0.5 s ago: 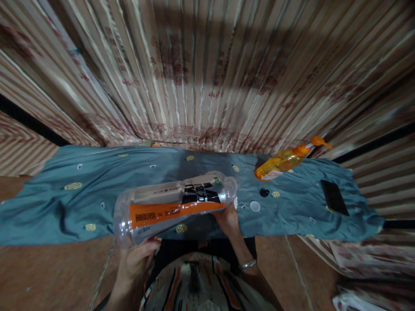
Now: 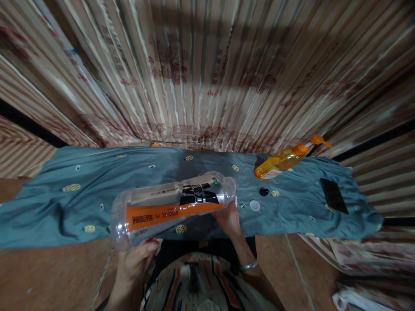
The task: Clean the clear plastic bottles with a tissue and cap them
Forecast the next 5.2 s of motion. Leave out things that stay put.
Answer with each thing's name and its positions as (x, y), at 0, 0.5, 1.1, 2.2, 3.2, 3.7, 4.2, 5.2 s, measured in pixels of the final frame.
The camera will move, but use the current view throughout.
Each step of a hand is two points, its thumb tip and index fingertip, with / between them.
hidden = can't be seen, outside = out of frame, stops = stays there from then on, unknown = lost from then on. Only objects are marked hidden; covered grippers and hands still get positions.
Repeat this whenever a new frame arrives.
left hand: (154, 234)/(144, 221) (155, 231)/(145, 215) (152, 231)/(141, 231) unknown
right hand: (209, 206)/(222, 189) (212, 204)/(218, 194) (212, 204)/(216, 195) stops

